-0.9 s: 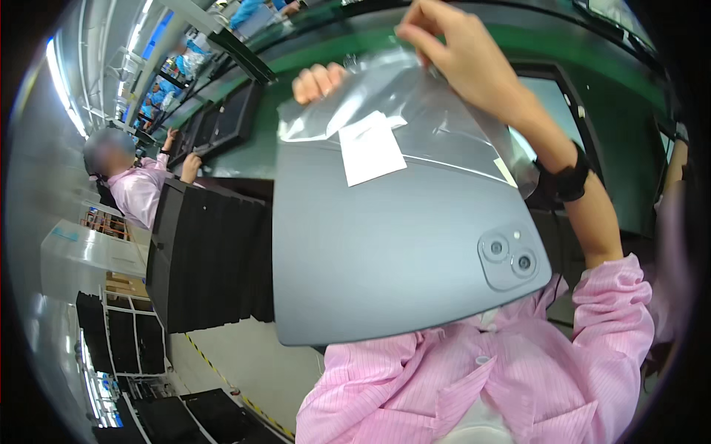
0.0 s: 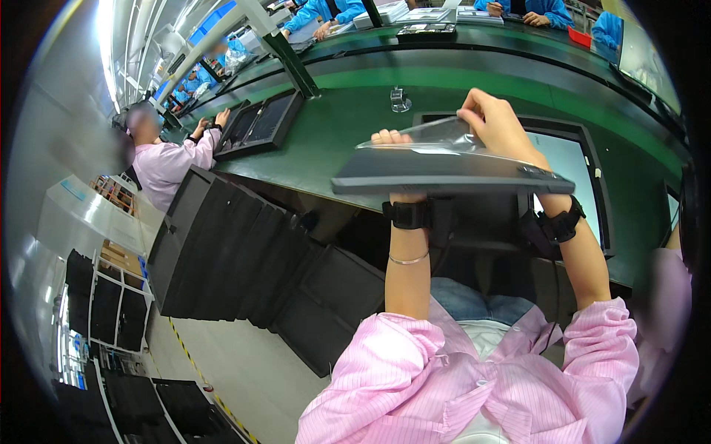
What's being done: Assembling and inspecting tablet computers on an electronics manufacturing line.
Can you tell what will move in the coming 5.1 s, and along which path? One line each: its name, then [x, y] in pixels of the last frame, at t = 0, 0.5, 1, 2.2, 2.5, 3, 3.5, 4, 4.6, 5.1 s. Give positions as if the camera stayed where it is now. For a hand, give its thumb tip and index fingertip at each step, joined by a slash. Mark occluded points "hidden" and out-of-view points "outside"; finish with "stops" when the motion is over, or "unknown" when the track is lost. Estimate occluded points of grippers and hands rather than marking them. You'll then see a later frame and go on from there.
grey tablet: [450, 174] [434, 237] [450, 230] [385, 258] [390, 264] [409, 256] [409, 259] [408, 262] [469, 142] [430, 155]
clear plastic film with white label: [439, 139] [449, 192] [446, 224] [402, 242] [408, 247] [408, 249] [408, 252] [407, 254] [424, 196] [438, 132]
left hand: [406, 141]/[400, 136] [325, 98]/[361, 140] [331, 115]/[366, 141] [305, 182]/[310, 178] [313, 186]/[318, 181] [330, 180]/[336, 175] [338, 185]/[345, 181] [341, 195]/[348, 191] [324, 163]/[356, 149] [340, 141]/[378, 131]
right hand: [463, 113]/[471, 115] [572, 119]/[561, 90] [499, 388]/[503, 385] [531, 266]/[529, 249] [526, 278]/[524, 247] [524, 265]/[512, 225] [513, 259]/[511, 223] [521, 263]/[498, 240] [485, 194]/[498, 181] [503, 192]/[534, 166]

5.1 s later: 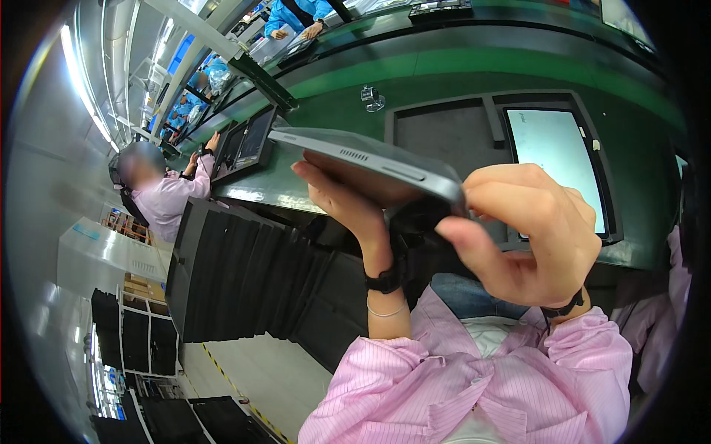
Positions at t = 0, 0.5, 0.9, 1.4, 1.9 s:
grey tablet: [372, 178] [370, 177] [375, 173] [369, 172] [409, 151]
clear plastic film with white label: [378, 150] [387, 151] [392, 145] [381, 143] hidden
left hand: [292, 172]/[335, 148] [303, 172]/[342, 149] [292, 155]/[345, 143] [295, 155]/[341, 155] [318, 157]/[341, 142]
right hand: [438, 226]/[476, 190] [469, 196]/[468, 194] [463, 222]/[467, 194] [456, 229]/[457, 177] [500, 215]/[499, 214]

